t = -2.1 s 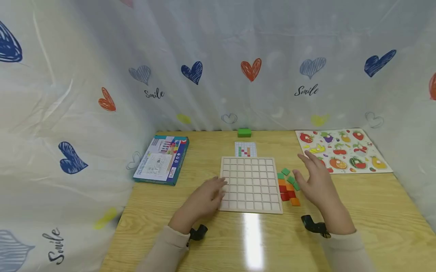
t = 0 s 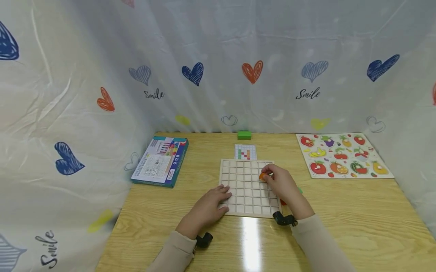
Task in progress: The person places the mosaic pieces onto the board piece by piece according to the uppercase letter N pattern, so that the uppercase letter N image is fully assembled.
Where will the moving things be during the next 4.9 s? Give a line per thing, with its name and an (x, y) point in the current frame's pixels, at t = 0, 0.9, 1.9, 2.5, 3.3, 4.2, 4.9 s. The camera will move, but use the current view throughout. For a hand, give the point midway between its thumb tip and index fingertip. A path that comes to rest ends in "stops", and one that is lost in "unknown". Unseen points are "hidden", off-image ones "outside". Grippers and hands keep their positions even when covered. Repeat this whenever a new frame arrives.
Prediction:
orange square tile: (289, 190) (289, 190) (289, 190) (289, 190) (290, 191) (260, 183) (255, 184)
right hand: (261, 174) (254, 175) (280, 173) (286, 190) (288, 192) (260, 181) (255, 183)

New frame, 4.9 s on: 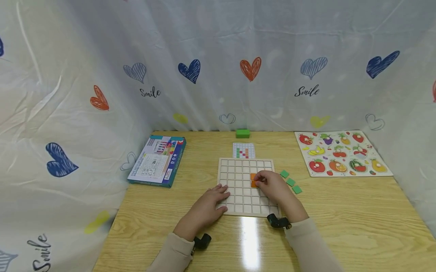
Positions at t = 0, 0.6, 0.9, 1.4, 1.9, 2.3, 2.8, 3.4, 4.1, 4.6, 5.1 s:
orange square tile: (281, 185) (281, 185) (281, 185) (281, 185) (279, 185) (279, 184) (279, 183) (256, 189) (254, 192) stops
right hand: (254, 182) (254, 184) (256, 182) (280, 181) (280, 188) (280, 187) (282, 183) (257, 187) (254, 190) stops

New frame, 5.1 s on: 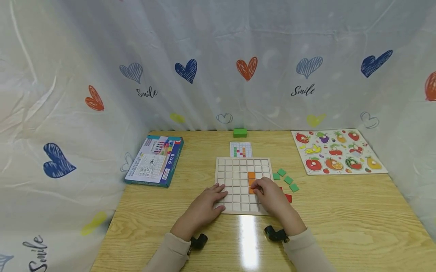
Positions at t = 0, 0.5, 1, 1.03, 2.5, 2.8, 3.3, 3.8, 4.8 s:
red square tile: (289, 198) (289, 198) (289, 198) (289, 198) (265, 192) (253, 196) stops
right hand: (251, 191) (253, 188) (286, 182) (287, 183) (266, 192) (253, 195) (252, 197) (252, 198) (277, 191)

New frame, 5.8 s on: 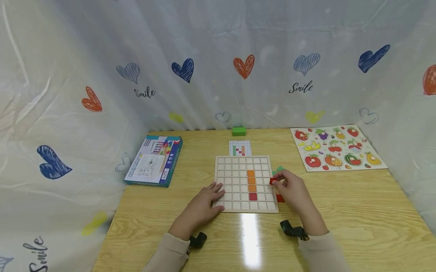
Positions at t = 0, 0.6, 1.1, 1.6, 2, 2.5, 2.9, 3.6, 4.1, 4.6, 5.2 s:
red square tile: (273, 181) (243, 185) (243, 188) stops
red square tile: (280, 199) (280, 199) (280, 199) (280, 199) (280, 199) (280, 199) (280, 198) (282, 192) (243, 179) (235, 178) (235, 181)
right hand: (271, 181) (241, 185) (242, 188) (243, 189) (247, 186) (279, 193) (278, 197) (279, 193) (244, 179) (233, 178) (233, 180)

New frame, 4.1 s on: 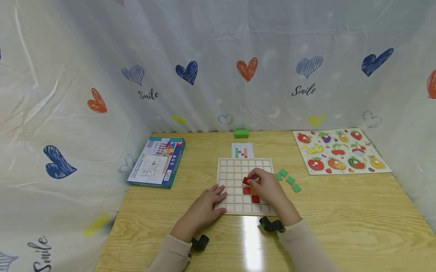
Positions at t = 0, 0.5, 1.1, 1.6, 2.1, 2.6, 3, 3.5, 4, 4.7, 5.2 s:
red square tile: (246, 181) (237, 180) stops
green square tile: (296, 188) (296, 188) (296, 188) (296, 188) (297, 188) (298, 187) (297, 187) (294, 183) (244, 169) (230, 176) (230, 176)
right hand: (247, 181) (236, 180) (236, 182) (236, 182) (270, 172) (293, 185) (295, 187) (290, 183) (242, 168) (228, 174) (229, 175)

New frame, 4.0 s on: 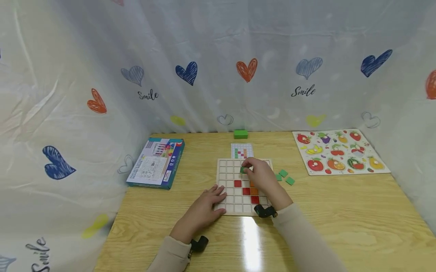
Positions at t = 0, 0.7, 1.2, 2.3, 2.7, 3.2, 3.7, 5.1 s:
green square tile: (243, 170) (229, 176) stops
green square tile: (290, 181) (290, 181) (290, 181) (291, 181) (290, 181) (268, 171) (230, 182) (229, 184)
right hand: (242, 169) (228, 174) (229, 175) (288, 180) (289, 182) (268, 171) (229, 180) (228, 185)

